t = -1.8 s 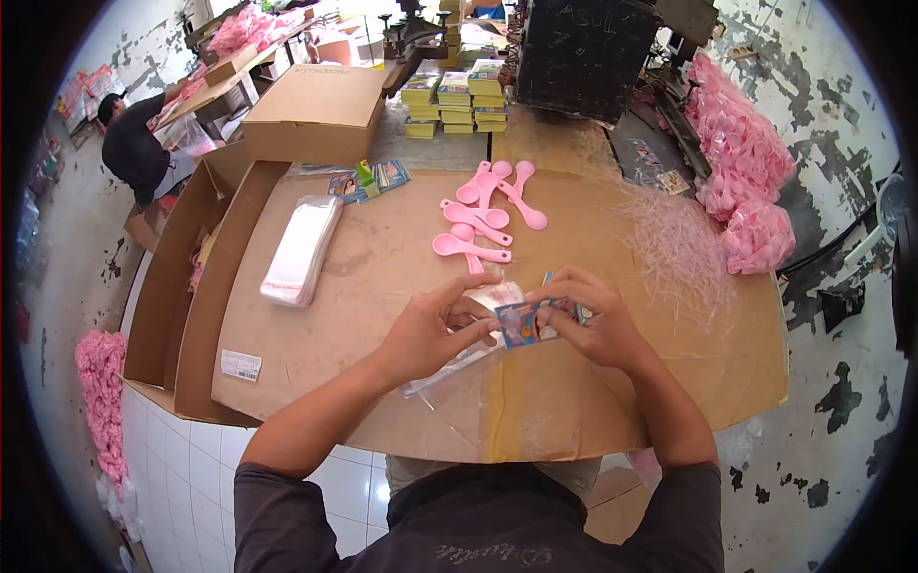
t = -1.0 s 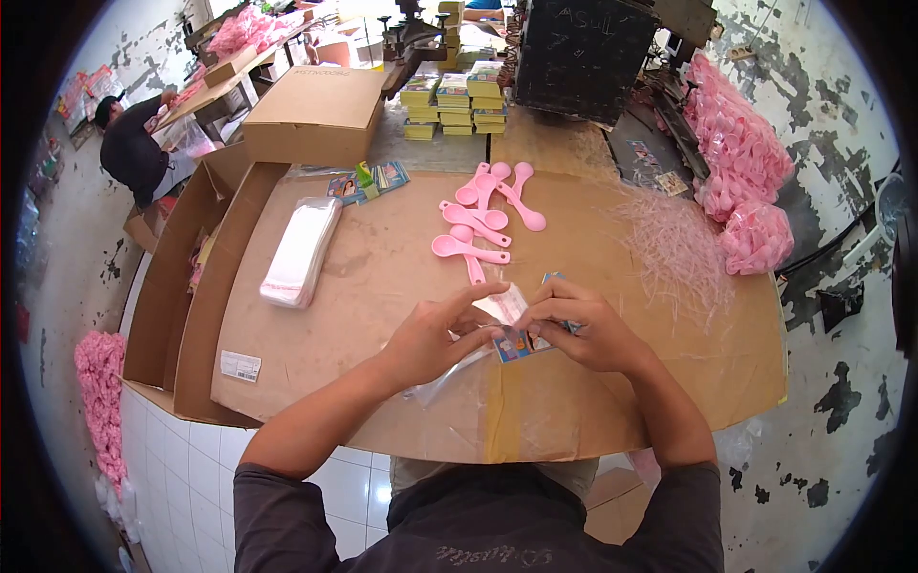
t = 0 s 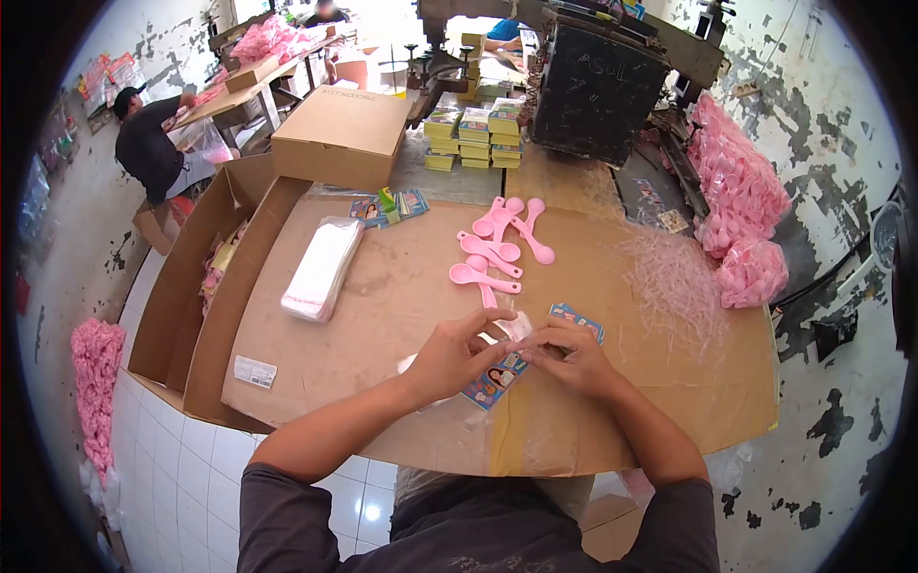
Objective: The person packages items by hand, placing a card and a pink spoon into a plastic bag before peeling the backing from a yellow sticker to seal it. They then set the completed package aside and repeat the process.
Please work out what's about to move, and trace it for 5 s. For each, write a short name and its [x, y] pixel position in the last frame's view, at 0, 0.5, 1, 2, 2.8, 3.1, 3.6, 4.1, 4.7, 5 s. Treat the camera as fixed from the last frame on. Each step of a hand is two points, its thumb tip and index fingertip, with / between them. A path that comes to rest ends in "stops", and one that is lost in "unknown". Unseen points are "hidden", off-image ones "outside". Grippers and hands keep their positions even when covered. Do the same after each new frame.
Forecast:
blue picture card with yellow back: [493, 378] [487, 398] [489, 400] [476, 366] [477, 371] [478, 373] [477, 377] [476, 382] [511, 385] [509, 391]
clear plastic bag: [489, 380] [489, 392] [494, 390] [479, 357] [481, 362] [483, 365] [482, 371] [481, 372] [512, 367] [520, 333]
pink plastic spoon: [483, 279] [483, 279] [483, 279] [481, 278] [549, 293] [545, 299] [535, 307] [514, 311] [507, 380] [524, 329]
left hand: [506, 349]/[509, 319] [519, 358]/[522, 332] [519, 361]/[523, 329] [490, 318]/[501, 306] [500, 324]/[503, 299] [503, 334]/[507, 310] [502, 343]/[508, 319] [501, 328]/[511, 311] [504, 346]/[519, 312] [509, 355]/[522, 304]
right hand: [526, 359]/[520, 348] [525, 374]/[513, 363] [533, 363]/[523, 356] [513, 301]/[508, 276] [574, 287]/[568, 276] [570, 294]/[564, 282] [554, 296]/[551, 264] [541, 294]/[531, 268] [545, 342]/[541, 331] [547, 317]/[550, 301]

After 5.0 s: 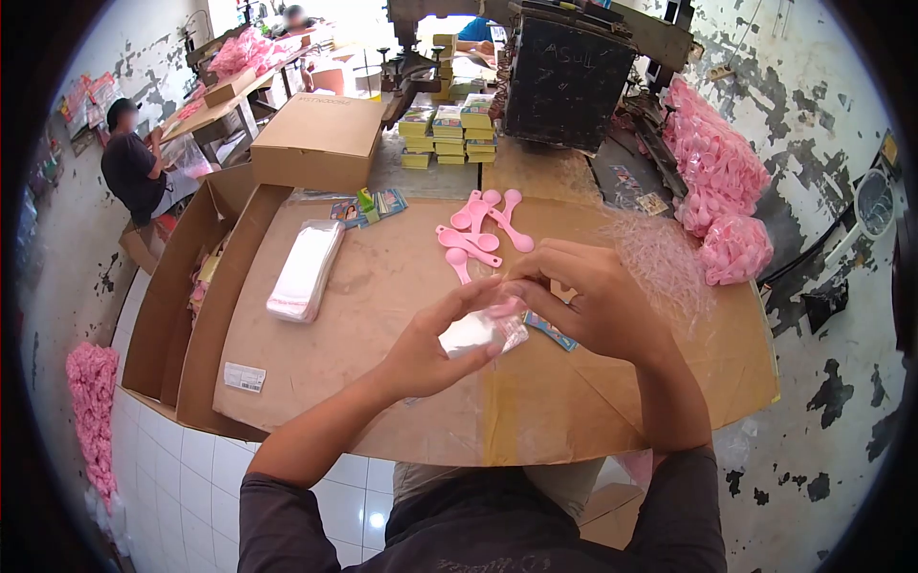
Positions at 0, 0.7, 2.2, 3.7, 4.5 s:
blue picture card with yellow back: [492, 372] [490, 385] [500, 348] [502, 353] [217, 191]
clear plastic bag: [498, 312] [491, 373] [500, 341] [502, 347] [215, 190]
left hand: [490, 338]/[499, 285] [482, 339]/[484, 297] [481, 313]/[488, 301] [478, 323]/[486, 312] [240, 217]/[258, 195]
right hand: [523, 293]/[524, 277] [503, 307]/[501, 290] [512, 315]/[503, 307] [519, 320]/[507, 302] [549, 291]/[548, 272]

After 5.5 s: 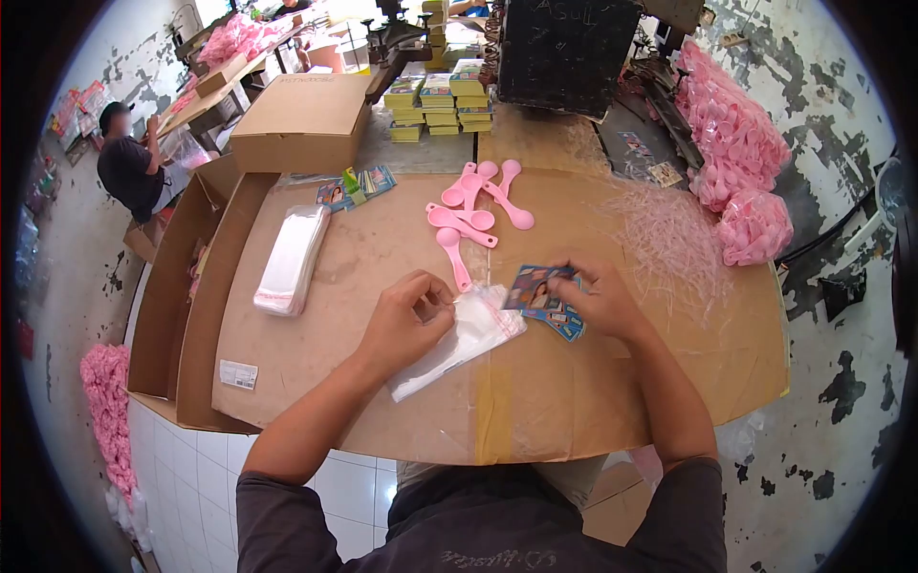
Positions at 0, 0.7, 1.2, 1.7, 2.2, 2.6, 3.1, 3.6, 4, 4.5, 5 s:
blue picture card with yellow back: [538, 288] [515, 292] [482, 311] [448, 333] [449, 332] [446, 331] [442, 322] [441, 319] [442, 326] [447, 331] [448, 347]
clear plastic bag: [455, 340] [442, 351] [446, 358] [445, 339] [446, 336] [444, 334] [442, 325] [441, 323] [443, 329] [450, 333] [456, 344]
pink plastic spoon: [460, 226] [460, 226] [460, 226] [456, 227] [474, 234] [479, 233] [500, 254] [504, 256] [500, 277] [492, 281] [456, 355]
left hand: [447, 308]/[446, 303] [463, 312]/[460, 275] [470, 323]/[468, 280] [457, 308]/[458, 277] [458, 307]/[460, 280] [456, 302]/[459, 276] [450, 296]/[450, 269] [448, 294]/[449, 270] [451, 298]/[453, 276] [461, 304]/[461, 278] [463, 320]/[474, 296]
right hand: [555, 286]/[546, 272] [532, 293]/[519, 265] [507, 299]/[501, 276] [478, 244]/[479, 229] [496, 245]/[491, 220] [510, 249]/[509, 228] [528, 242]/[521, 233] [538, 237]/[534, 225] [527, 253]/[524, 238] [519, 256]/[519, 235] [494, 301]/[478, 292]

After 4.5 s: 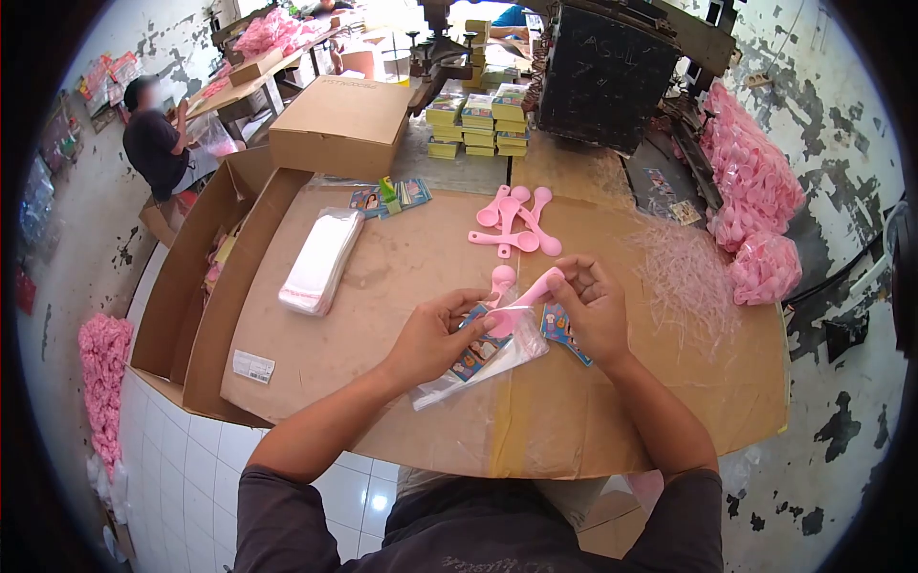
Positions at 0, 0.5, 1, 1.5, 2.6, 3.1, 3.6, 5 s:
blue picture card with yellow back: [476, 345] [480, 360] [509, 342] [552, 313] [560, 282] [567, 298] [554, 284] [523, 281]
clear plastic bag: [478, 348] [485, 359] [501, 351] [555, 294] [557, 263] [567, 284] [555, 271] [527, 270]
pink plastic spoon: [524, 302] [483, 369] [504, 367] hidden hidden hidden hidden hidden
thin adhesive backing strip: hidden hidden hidden hidden hidden hidden [583, 189] [602, 203]
left hand: [493, 321]/[494, 296] [497, 336]/[506, 315] [506, 373]/[521, 313] [540, 275]/[551, 255] [551, 249]/[562, 196] [551, 246]/[552, 194] [547, 238]/[562, 205] [527, 237]/[540, 191]
right hand: [553, 280]/[554, 261] [528, 321]/[515, 311] [557, 340]/[546, 325] [588, 245]/[594, 225] [577, 213]/[577, 197] [585, 208]/[580, 194] [599, 195]/[594, 175] [629, 174]/[632, 182]

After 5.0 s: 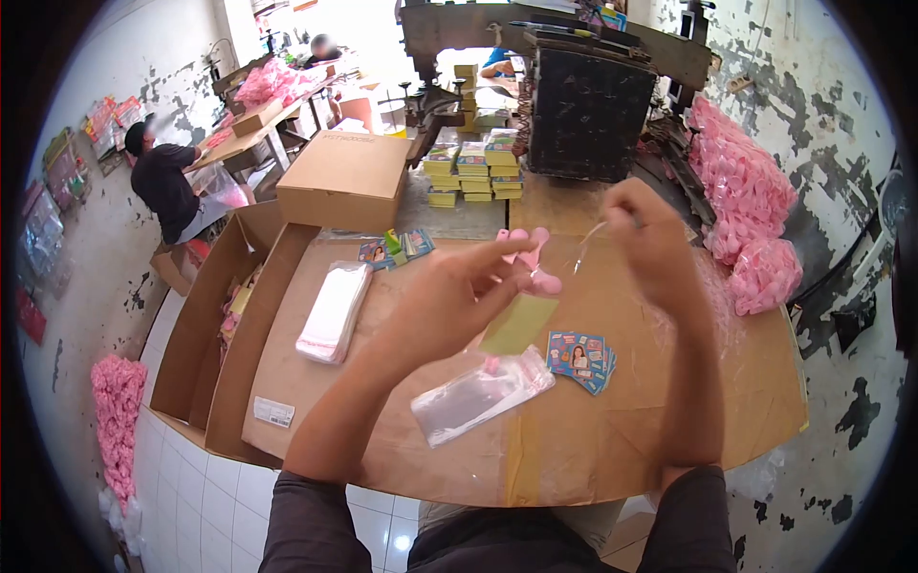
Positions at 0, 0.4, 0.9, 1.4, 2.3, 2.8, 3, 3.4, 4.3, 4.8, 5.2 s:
blue picture card with yellow back: [518, 324] [489, 304] [518, 300] [548, 291] [544, 291] [541, 291] [540, 291] [539, 284] [253, 253] hidden hidden
clear plastic bag: [521, 314] [490, 295] [519, 293] [547, 285] [544, 284] [541, 289] [540, 291] [539, 284] [256, 255] hidden hidden
left hand: [519, 284]/[527, 240] [484, 246]/[488, 211] [502, 243]/[504, 207] [516, 248]/[520, 217] [513, 248]/[521, 232] [496, 245]/[511, 235] [507, 251]/[514, 239] [506, 251]/[512, 232] [238, 277]/[259, 260] [479, 374]/[472, 351] [490, 366]/[489, 348]
right hand: [609, 213]/[614, 220] [732, 292]/[727, 276] [587, 307]/[580, 255] [575, 265]/[562, 239] [575, 249]/[563, 238] [580, 246]/[564, 242] [570, 254]/[557, 245] [564, 259]/[550, 222] [561, 291]/[545, 261] [586, 340]/[581, 317] [595, 351]/[592, 331]

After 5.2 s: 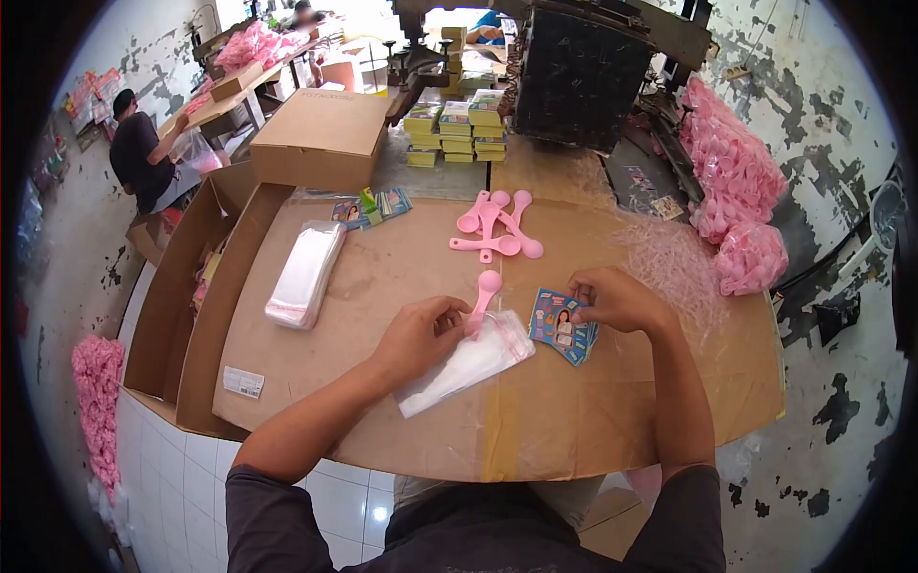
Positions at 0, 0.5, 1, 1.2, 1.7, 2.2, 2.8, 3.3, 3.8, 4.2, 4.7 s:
blue picture card with yellow back: [561, 319] [522, 349] [526, 277] [510, 259] [501, 284] [507, 303] [474, 299] [448, 337] [435, 321] [444, 326] [493, 298]
clear plastic bag: [465, 364] [450, 370] [436, 349] [433, 356] [439, 354] [444, 362] [443, 352] [443, 343] [430, 331] [437, 337] [498, 290]
pink plastic spoon: [483, 298] [483, 298] [483, 298] [483, 298] [483, 298] [483, 298] hidden hidden [480, 294] [478, 285] [566, 220]
left hand: [468, 332]/[467, 313] [460, 318]/[459, 314] [440, 288]/[444, 268] [451, 302]/[452, 277] [458, 308]/[458, 281] [465, 319]/[465, 285] [458, 309]/[454, 276] [447, 299]/[444, 272] [431, 280]/[437, 263] [444, 288]/[451, 271] [497, 254]/[503, 234]
right hand: [578, 319]/[575, 299] [531, 335]/[518, 330] [550, 269]/[531, 251] [537, 254]/[521, 232] [525, 277]/[508, 256] [525, 296]/[507, 281] [498, 289]/[493, 264] [479, 303]/[473, 295] [503, 295]/[491, 287] [486, 296]/[486, 285] [570, 205]/[568, 168]

